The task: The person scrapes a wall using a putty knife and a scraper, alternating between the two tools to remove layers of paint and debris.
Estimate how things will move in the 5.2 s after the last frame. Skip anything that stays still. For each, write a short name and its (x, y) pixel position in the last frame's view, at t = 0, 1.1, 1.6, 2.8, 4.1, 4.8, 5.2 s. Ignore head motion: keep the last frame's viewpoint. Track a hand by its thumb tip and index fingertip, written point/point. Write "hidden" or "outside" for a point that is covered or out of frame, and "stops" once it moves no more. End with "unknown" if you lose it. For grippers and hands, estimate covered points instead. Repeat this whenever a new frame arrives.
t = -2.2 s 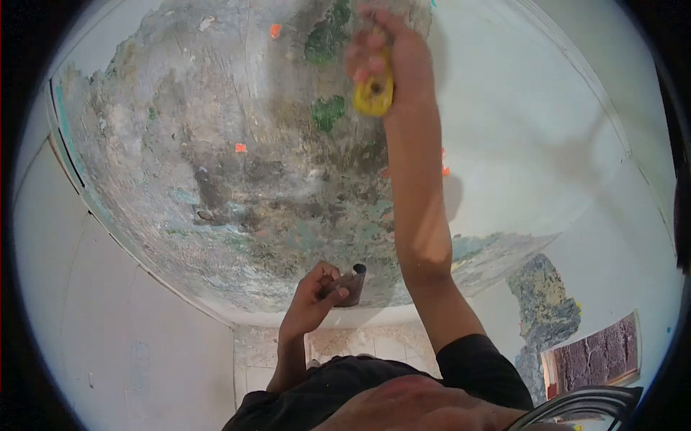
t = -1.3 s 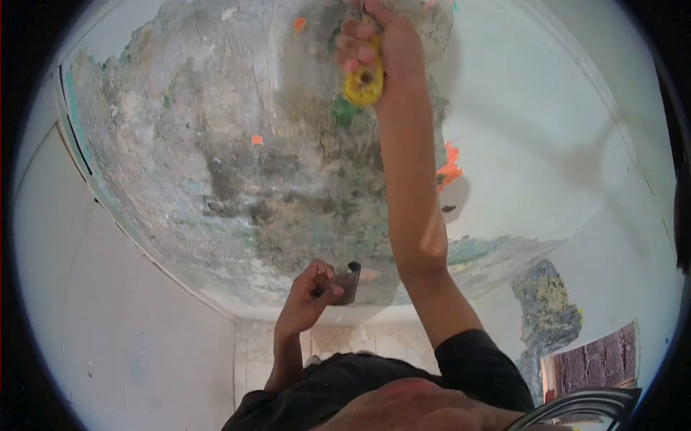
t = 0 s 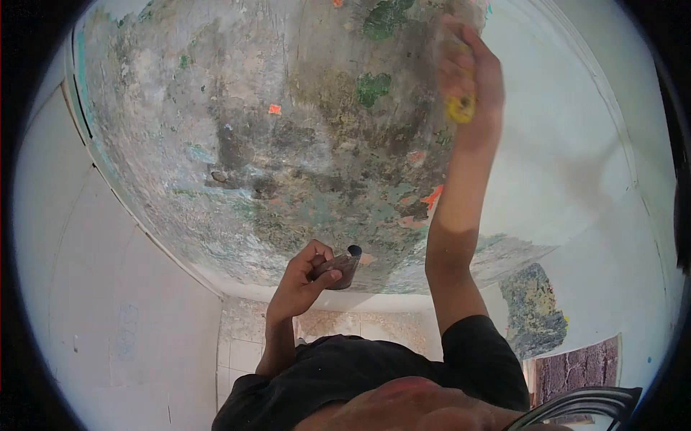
yellow-handled putty knife: (461, 67) (480, 78) (486, 67) (486, 74) (491, 77) (491, 76) (458, 167)
dark rusty metal scraper: (338, 269) (342, 275) (337, 278) (351, 276) (351, 260) (360, 265) (353, 268)
left hand: (338, 272)/(329, 262) (342, 279)/(333, 268) (336, 280)/(327, 269) (348, 279)/(342, 268) (350, 264)/(343, 252) (359, 268)/(351, 255) (349, 273)/(341, 262)
right hand: (461, 30)/(440, 20) (475, 37)/(457, 40) (482, 37)/(460, 31) (477, 34)/(457, 33) (483, 41)/(461, 36) (482, 30)/(463, 33) (449, 160)/(434, 160)

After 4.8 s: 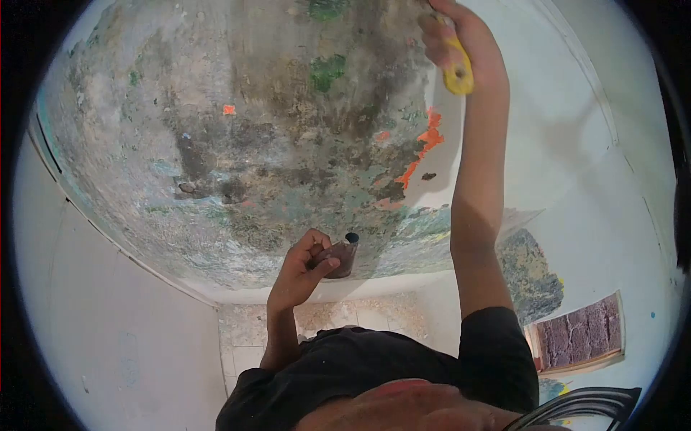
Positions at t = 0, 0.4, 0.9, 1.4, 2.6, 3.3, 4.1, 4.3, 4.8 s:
yellow-handled putty knife: (452, 41) (427, 142) (419, 233) (411, 255) (427, 195) (420, 164) (423, 164) (425, 161) (427, 156)
dark rusty metal scraper: (338, 258) (332, 262) (366, 262) (382, 261) (330, 248) (319, 254) (320, 251) (318, 250) (314, 248)
left hand: (338, 261)/(327, 249) (328, 267)/(319, 257) (369, 269)/(360, 261) (384, 267)/(377, 252) (337, 255)/(333, 248) (325, 263)/(321, 255) (325, 261)/(323, 252) (323, 258)/(321, 250) (320, 256)/(318, 248)
right hand: outside (416, 135)/(401, 138) (413, 248)/(403, 237) (401, 269)/(398, 257) (425, 201)/(424, 171) (431, 157)/(426, 177) (435, 154)/(425, 151) (439, 154)/(429, 154) (440, 149)/(427, 136)

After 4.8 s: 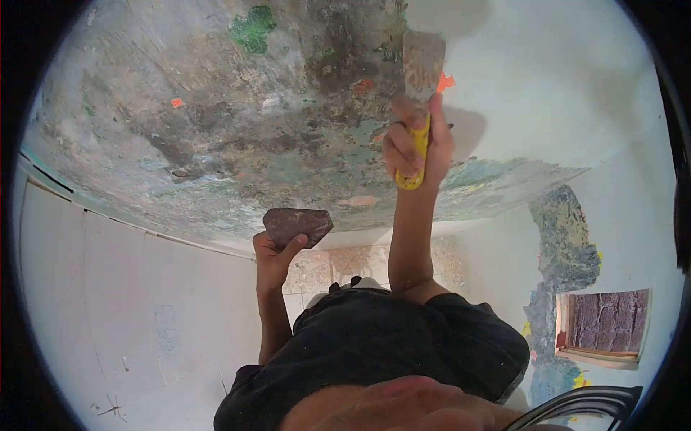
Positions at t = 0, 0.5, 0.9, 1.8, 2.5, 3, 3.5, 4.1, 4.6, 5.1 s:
yellow-handled putty knife: (419, 111) (421, 104) (419, 118) (426, 101) (421, 97) (414, 88) (417, 87) (418, 73) (415, 67) (406, 72)
dark rusty metal scraper: (297, 226) (293, 227) (299, 227) (319, 226) (322, 221) (308, 223) (301, 233) (299, 236) (303, 233) (294, 242)
left hand: (303, 236)/(302, 226) (299, 238)/(298, 227) (305, 239)/(303, 228) (327, 238)/(325, 227) (330, 232)/(328, 223) (314, 236)/(313, 225) (307, 247)/(307, 237) (304, 245)/(304, 238) (309, 247)/(308, 238) (300, 254)/(299, 243)
right hand: (440, 99)/(415, 83) (446, 100)/(414, 86) (439, 105)/(424, 125) (442, 90)/(430, 97) (439, 82)/(425, 104) (435, 66)/(417, 95) (441, 59)/(424, 83) (441, 51)/(426, 76) (433, 43)/(423, 75) (426, 34)/(411, 68)

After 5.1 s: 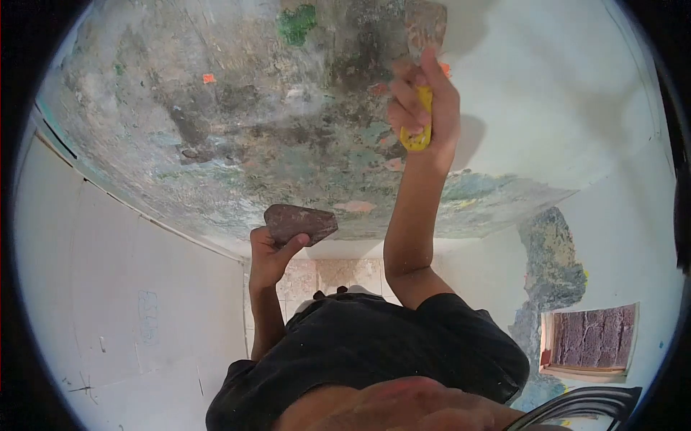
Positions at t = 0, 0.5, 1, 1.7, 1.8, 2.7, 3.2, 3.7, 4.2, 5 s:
yellow-handled putty knife: (422, 75) (412, 65) (405, 60) (412, 52) (413, 51) (409, 64) (406, 44) (411, 43) (405, 41) (360, 200)
dark rusty metal scraper: (300, 223) (302, 219) (301, 218) (290, 219) (290, 219) (291, 222) (284, 224) (287, 220) (286, 219) (320, 226)
left hand: (306, 235)/(305, 225) (308, 234)/(307, 225) (307, 233)/(306, 225) (294, 231)/(294, 225) (296, 231)/(295, 226) (296, 237)/(296, 228) (292, 238)/(291, 231) (292, 234)/(291, 227) (290, 231)/(291, 224) (321, 238)/(323, 228)
right hand: (440, 48)/(427, 72) (431, 38)/(417, 62) (422, 32)/(411, 58) (431, 32)/(415, 58) (437, 30)/(423, 53) (425, 35)/(414, 59) (423, 7)/(407, 25) (420, 20)/(407, 44) (418, 14)/(406, 43) (344, 208)/(344, 190)

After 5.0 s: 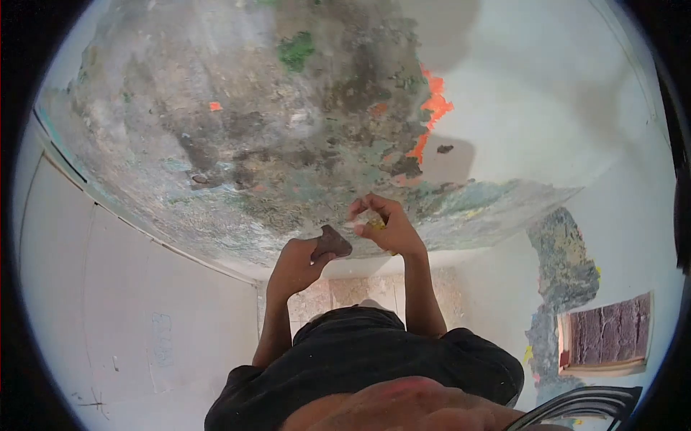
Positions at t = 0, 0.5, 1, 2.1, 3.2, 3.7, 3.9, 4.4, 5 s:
yellow-handled putty knife: (368, 217) (379, 226) (400, 221) (377, 212) (382, 174) (377, 174) (388, 169) (378, 175) (389, 171)
dark rusty metal scraper: (330, 245) (362, 238) (376, 216) (478, 216) (450, 225) (440, 225) (439, 226) (444, 227) (436, 225)
left hand: (332, 256)/(333, 247) (369, 247)/(360, 238) (378, 254)/(379, 239) (382, 225)/(383, 211) (382, 189)/(378, 169) (379, 189)/(374, 171) (387, 183)/(385, 164) (381, 189)/(374, 171) (391, 185)/(388, 167)
right hand: (353, 226)/(352, 209) (373, 247)/(378, 234) (380, 224)/(397, 216) (472, 215)/(479, 213) (444, 228)/(449, 226) (436, 229)/(441, 225) (435, 230)/(440, 227) (438, 230)/(444, 227) (430, 228)/(434, 225)

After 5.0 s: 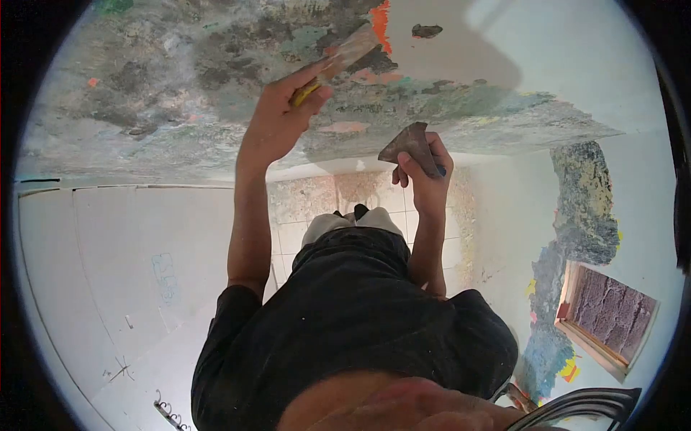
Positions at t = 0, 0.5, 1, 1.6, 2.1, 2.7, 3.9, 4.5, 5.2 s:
yellow-handled putty knife: (326, 70) (318, 74) (312, 76) (305, 79) (316, 83) (315, 77) (305, 90) (349, 88) (357, 86)
left hand: (327, 92)/(326, 65) (323, 96)/(316, 68) (318, 96)/(311, 71) (313, 99)/(308, 73) (322, 101)/(317, 73) (317, 96)/(311, 70) (312, 107)/(312, 91) (349, 98)/(360, 96) (358, 98)/(368, 102)
right hand: (402, 152)/(411, 146) (408, 159)/(418, 153) (408, 155)/(416, 148) (409, 161)/(417, 154) (400, 155)/(408, 150) (410, 157)/(418, 150) (403, 162)/(406, 155) (410, 164)/(413, 156) (411, 157)/(414, 150)

